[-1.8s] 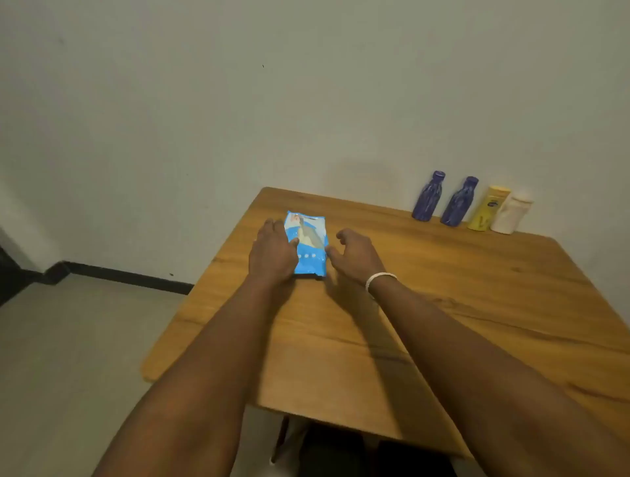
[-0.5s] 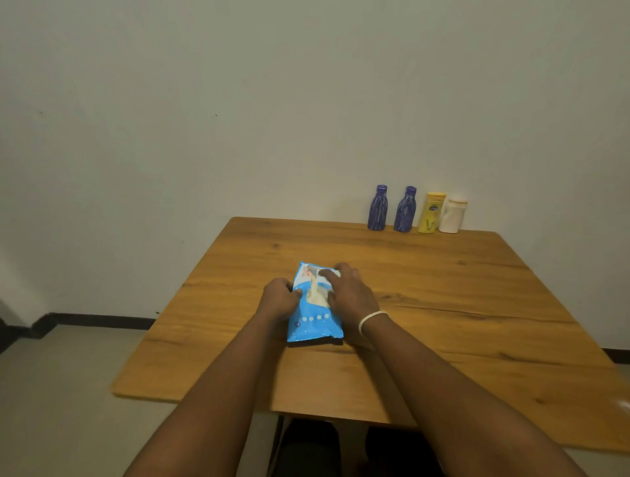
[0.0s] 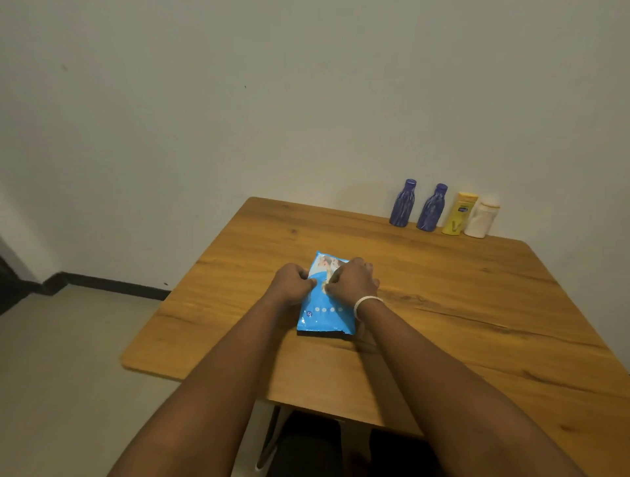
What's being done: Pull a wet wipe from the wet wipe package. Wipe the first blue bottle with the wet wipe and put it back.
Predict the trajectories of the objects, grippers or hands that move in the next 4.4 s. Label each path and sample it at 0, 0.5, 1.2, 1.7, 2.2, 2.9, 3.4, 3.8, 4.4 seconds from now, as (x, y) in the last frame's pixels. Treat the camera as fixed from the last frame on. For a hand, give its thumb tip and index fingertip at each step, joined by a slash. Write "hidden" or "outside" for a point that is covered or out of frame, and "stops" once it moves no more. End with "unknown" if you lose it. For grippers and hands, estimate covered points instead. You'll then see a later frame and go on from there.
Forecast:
white wet wipe: (334, 277) (374, 247) (447, 213) (445, 232) (414, 174) (436, 170) (460, 182) (462, 184) (460, 209)
blue plastic bottle: (403, 205) (403, 205) (403, 205) (406, 207) (415, 233) (423, 220) (454, 219) (456, 214) (455, 197)
left hand: (312, 280)/(310, 286) (313, 274)/(301, 267) (413, 195)/(402, 180) (419, 196)/(411, 186) (421, 210)/(425, 205) (443, 186)/(442, 169) (468, 163)/(464, 166) (465, 177)/(456, 184) (470, 166)/(451, 173)
right hand: (327, 284)/(335, 280) (382, 244)/(384, 243) (443, 217)/(448, 204) (447, 224)/(453, 222) (427, 179)/(419, 193) (453, 171)/(451, 174) (460, 176)/(472, 173) (471, 184)/(470, 179) (455, 222)/(459, 210)

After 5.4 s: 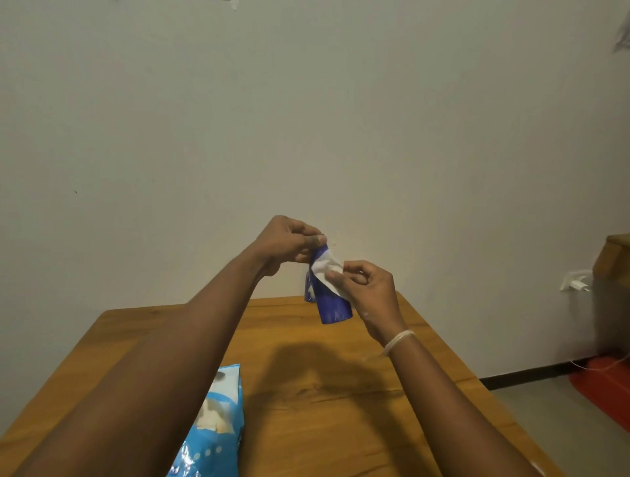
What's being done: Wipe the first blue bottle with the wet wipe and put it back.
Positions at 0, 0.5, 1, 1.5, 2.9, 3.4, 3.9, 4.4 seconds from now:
white wet wipe: (329, 272) (316, 271) (310, 268) (320, 287) (327, 315) (324, 305) (344, 281) (361, 286)
blue plastic bottle: (330, 288) (317, 281) (320, 301) (329, 310) (303, 298) (301, 266) (320, 256) (335, 267)
left hand: (321, 240)/(321, 239) (313, 235)/(305, 241) (312, 256)/(313, 257) (327, 265)/(326, 259) (308, 246)/(303, 233) (288, 224)/(279, 209) (299, 225)/(295, 226) (329, 241)/(316, 251)
right hand: (329, 274)/(336, 269) (315, 278)/(326, 260) (315, 271)/(316, 256) (317, 275)/(317, 269) (323, 316)/(321, 300) (325, 300)/(328, 288) (345, 282)/(361, 263) (357, 282)/(364, 280)

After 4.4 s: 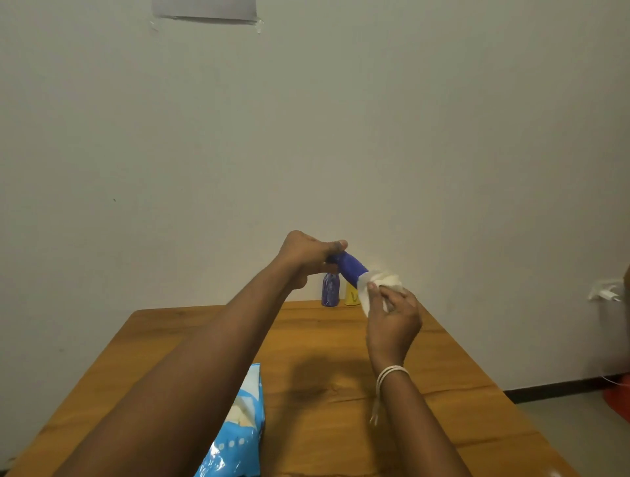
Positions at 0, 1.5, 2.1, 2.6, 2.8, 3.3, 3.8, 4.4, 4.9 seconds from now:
white wet wipe: (377, 288) (346, 311) (333, 295) (329, 306) (326, 313) (327, 329) (331, 329) stops
blue plastic bottle: (352, 269) (331, 301) (327, 308) (306, 272) (298, 277) (293, 286) (297, 284) (299, 282) (304, 286)
left hand: (346, 244)/(334, 254) (321, 274)/(328, 262) (325, 262)/(332, 252) (292, 240)/(288, 237) (291, 244)/(281, 243) (302, 260)/(288, 257) (308, 261)/(294, 261) (309, 265)/(296, 264) (310, 266)/(300, 265)
right hand: (373, 284)/(380, 283) (343, 298)/(335, 293) (328, 284)/(325, 275) (330, 292)/(338, 291) (325, 294)/(331, 302) (328, 319)/(333, 317) (333, 317)/(341, 314) (332, 318)/(336, 317) (334, 321)/(340, 321)

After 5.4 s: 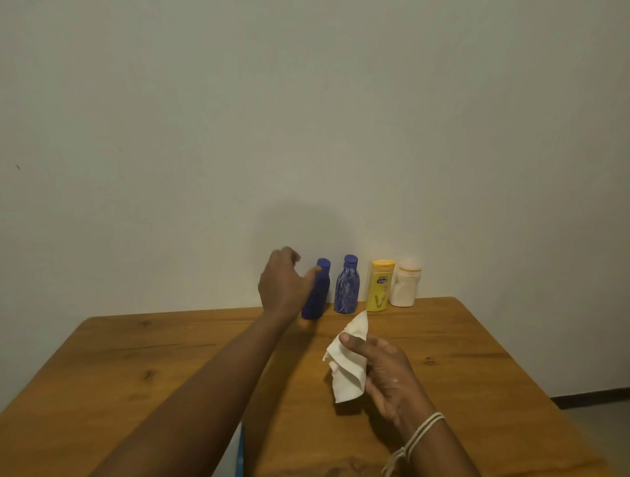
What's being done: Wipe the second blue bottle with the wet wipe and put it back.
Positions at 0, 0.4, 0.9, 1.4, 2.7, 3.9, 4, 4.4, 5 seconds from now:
white wet wipe: (348, 359) (358, 375) (353, 380) (329, 418) outside (292, 452) (291, 444) (298, 473) (378, 393)
left hand: (318, 265)/(298, 257) (327, 288)/(309, 266) (337, 306)/(327, 309) (331, 390)/(331, 393) outside/(258, 437) (275, 453)/(275, 406) (271, 453)/(273, 405) (251, 437)/(279, 444) (341, 361)/(336, 327)
right hand: (337, 340)/(344, 336) (341, 371)/(351, 354) (362, 382)/(355, 363) (352, 383)/(342, 385) outside/(325, 457) (287, 469)/(292, 421) (299, 445)/(295, 402) (310, 448)/outside (368, 401)/(371, 374)

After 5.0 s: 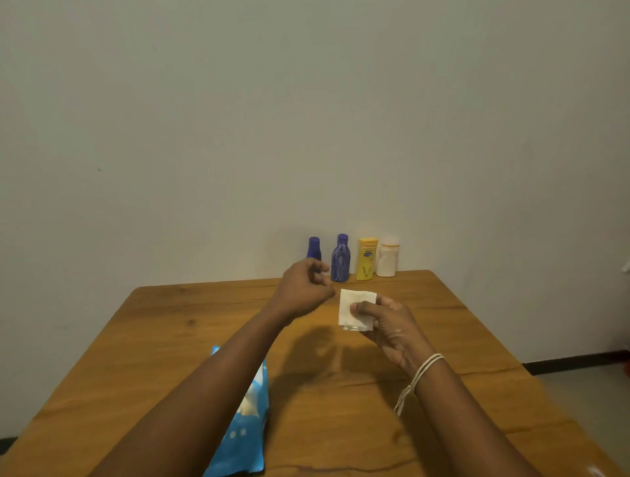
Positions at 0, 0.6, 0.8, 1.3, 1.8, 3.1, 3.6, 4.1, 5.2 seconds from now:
white wet wipe: (356, 310) (370, 309) (375, 302) (363, 264) (377, 318) (375, 288) (365, 313) (379, 303) (422, 287)
blue plastic bottle: (341, 260) (344, 260) (346, 260) (374, 313) (360, 302) (386, 322) (358, 303) (353, 287) (397, 286)
left hand: (332, 290)/(329, 270) (346, 239)/(347, 239) (353, 248)/(351, 238) (374, 287)/(365, 252) (350, 248)/(357, 246) (354, 275)/(364, 263) (355, 245)/(355, 246) (362, 278)/(352, 286) (366, 289)/(363, 297)
right hand: (349, 313)/(352, 300) (366, 306)/(369, 300) (372, 300)/(374, 296) (371, 272)/(357, 265) (379, 345)/(371, 313) (374, 279)/(374, 272) (361, 318)/(370, 299) (358, 305)/(366, 294) (424, 290)/(426, 274)

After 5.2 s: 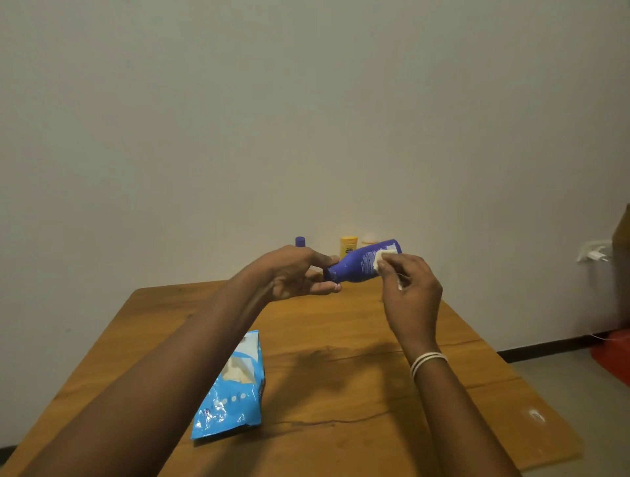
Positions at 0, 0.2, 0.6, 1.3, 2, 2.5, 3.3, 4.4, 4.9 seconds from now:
white wet wipe: (382, 261) (356, 264) (330, 258) (374, 265) (348, 268) (365, 262) (370, 258) (328, 260) (329, 274)
blue plastic bottle: (364, 263) (360, 260) (356, 260) (352, 287) (334, 278) (338, 277) (331, 251) (332, 237) (304, 251)
left hand: (338, 264)/(337, 272) (332, 267)/(333, 274) (323, 277)/(325, 283) (328, 294)/(327, 273) (333, 288)/(320, 271) (313, 303)/(313, 285) (306, 280)/(292, 271) (319, 265)/(329, 267) (325, 267)/(338, 269)
right hand: (383, 263)/(385, 251) (359, 270)/(359, 252) (334, 274)/(326, 261) (378, 261)/(374, 257) (351, 271)/(351, 262) (369, 261)/(369, 254) (376, 251)/(375, 240) (327, 269)/(331, 259) (329, 274)/(328, 259)

